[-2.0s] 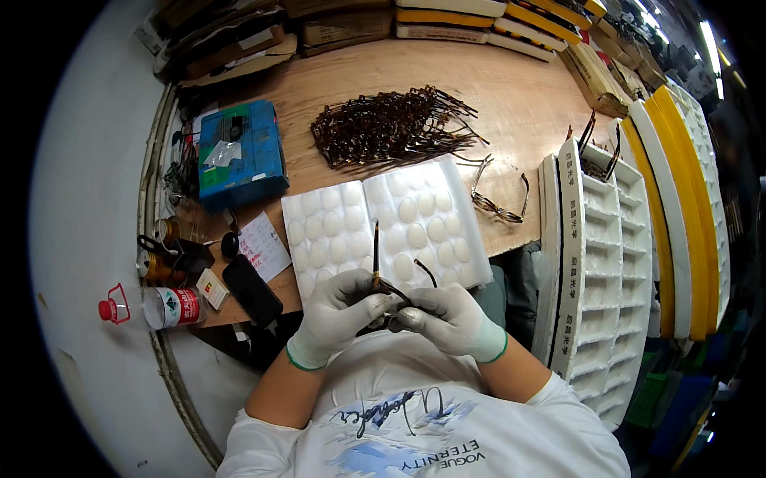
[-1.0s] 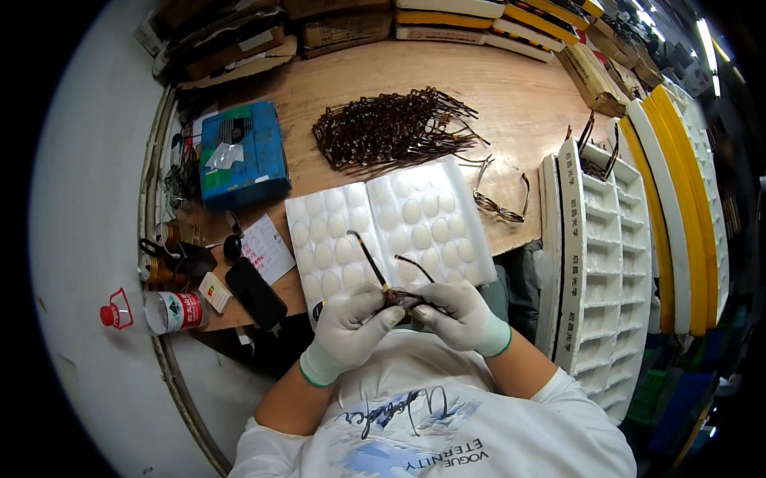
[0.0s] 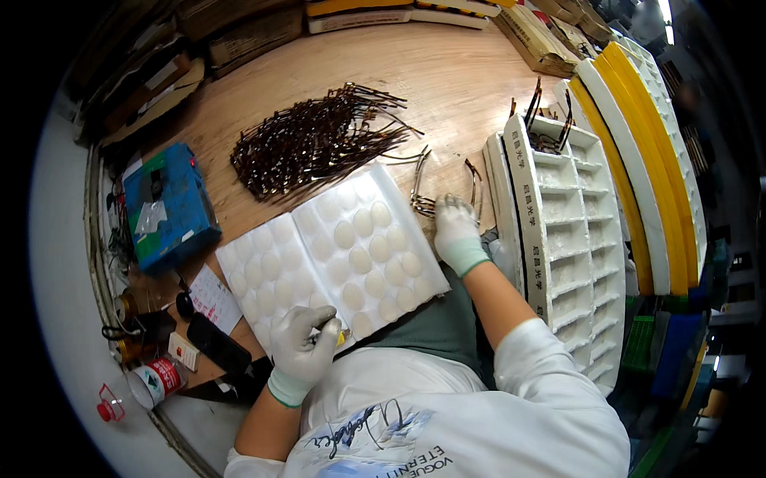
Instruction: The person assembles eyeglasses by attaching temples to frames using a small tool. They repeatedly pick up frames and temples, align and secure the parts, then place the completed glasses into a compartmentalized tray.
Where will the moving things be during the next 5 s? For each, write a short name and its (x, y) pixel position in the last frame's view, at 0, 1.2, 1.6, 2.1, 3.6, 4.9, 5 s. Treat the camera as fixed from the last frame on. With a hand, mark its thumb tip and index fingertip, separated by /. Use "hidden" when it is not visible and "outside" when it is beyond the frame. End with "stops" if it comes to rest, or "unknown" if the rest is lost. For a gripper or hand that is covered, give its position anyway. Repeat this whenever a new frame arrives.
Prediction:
stack of tortoiseshell eyeglasses: (436, 204) (572, 147) (570, 154) (586, 155) stops
tortoiseshell eyeglasses: hidden hidden hidden hidden (253, 375) (327, 353) (345, 339)
left hand: (329, 324)/(329, 314) (379, 291)/(379, 283) (394, 288)/(392, 281) (248, 184)/(231, 177) (296, 356)/(292, 335) (339, 343)/(334, 330) (345, 334)/(340, 322)
right hand: (443, 221)/(440, 200) (577, 165)/(569, 145) (573, 173)/(565, 149) (594, 191)/(596, 166) (330, 351)/(327, 336) (350, 334)/(347, 331) (357, 328)/(356, 322)

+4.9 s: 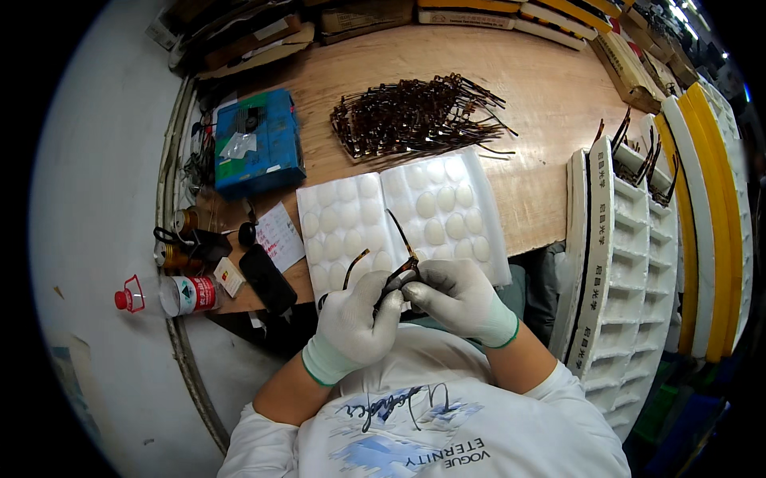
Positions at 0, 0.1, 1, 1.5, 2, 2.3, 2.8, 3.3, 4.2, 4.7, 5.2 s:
tortoiseshell eyeglasses: (395, 277) (405, 273) (488, 219) (381, 282) (387, 290) (404, 290) (525, 224) stops
tortoiseshell eyeglasses: hidden hidden hidden hidden hidden hidden hidden (287, 138) (378, 298) (399, 301) (471, 242)
left hand: (395, 295)/(395, 281) (405, 288)/(404, 275) (428, 221)/(422, 214) (367, 293)/(380, 285) (376, 306)/(383, 293) (392, 305)/(391, 293) (342, 134)/(336, 143) (295, 166)/(298, 161) (373, 310)/(381, 297) (380, 310)/(383, 295) (412, 286)/(414, 265)
right hand: (409, 291)/(406, 289) (417, 287)/(416, 283) (483, 260)/(485, 208) (396, 303)/(389, 296) (399, 307)/(395, 295) (412, 303)/(409, 289) (525, 227)/(524, 218) (334, 232)/(337, 218) (401, 292)/(397, 279) (407, 307)/(410, 294) (432, 274)/(436, 264)

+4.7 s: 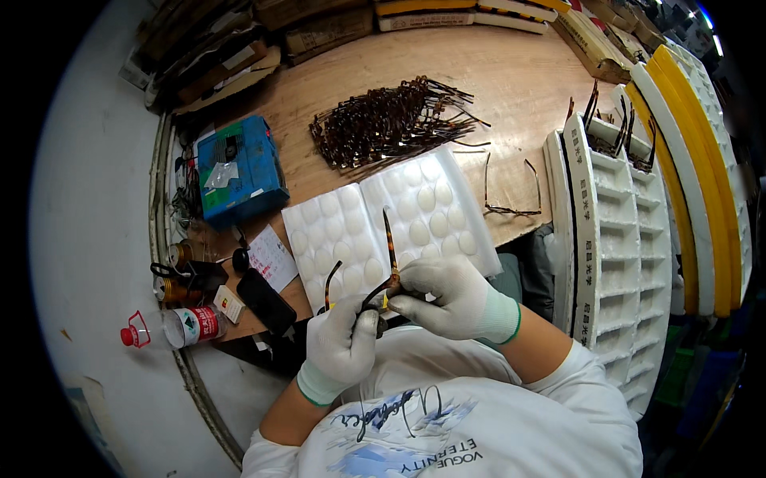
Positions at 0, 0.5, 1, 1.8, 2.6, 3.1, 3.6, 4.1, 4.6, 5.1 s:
tortoiseshell eyeglasses: (376, 293) (397, 265) (490, 211) (402, 277) (408, 290) (493, 224) (501, 211) (511, 211) stops
tortoiseshell eyeglasses: hidden hidden hidden hidden hidden hidden (311, 148) (272, 234) (383, 284) (414, 307)
left hand: (373, 312)/(375, 298) (401, 285)/(400, 265) (421, 209)/(416, 190) (386, 295)/(395, 278) (401, 307)/(398, 302) (371, 186)/(364, 184) (313, 138)/(315, 143) (271, 252)/(273, 235) (371, 302)/(377, 283) (400, 333)/(409, 320)
right hand: (399, 306)/(400, 293) (419, 271)/(423, 261) (501, 231)/(499, 217) (418, 304)/(400, 295) (416, 311)/(415, 297) (495, 241)/(486, 222) (498, 218)/(494, 195) (305, 248)/(304, 238) (402, 299)/(393, 282) (423, 314)/(428, 315)

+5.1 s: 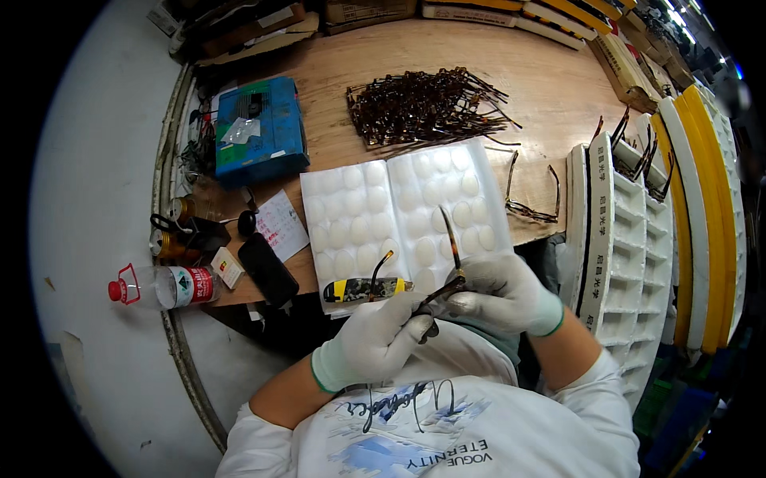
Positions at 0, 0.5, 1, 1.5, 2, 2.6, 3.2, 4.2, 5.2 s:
tortoiseshell eyeglasses: (440, 294) (454, 287) (508, 279) (513, 217) (441, 214) (428, 255) (435, 266) (451, 273) (445, 278)
left hand: (423, 319)/(431, 307) (439, 300)/(442, 283) (492, 287)/(500, 268) (457, 187)/(448, 176) (427, 223)/(419, 209) (417, 263)/(427, 259) (423, 285)/(431, 280) (441, 293)/(446, 278) (434, 288)/(429, 277)
right hand: (450, 302)/(452, 304) (467, 298)/(474, 288) (517, 285)/(520, 252) (514, 261)/(525, 205) (445, 237)/(435, 227) (438, 278)/(432, 268) (447, 284)/(439, 273) (461, 299)/(458, 284) (454, 289)/(443, 270)

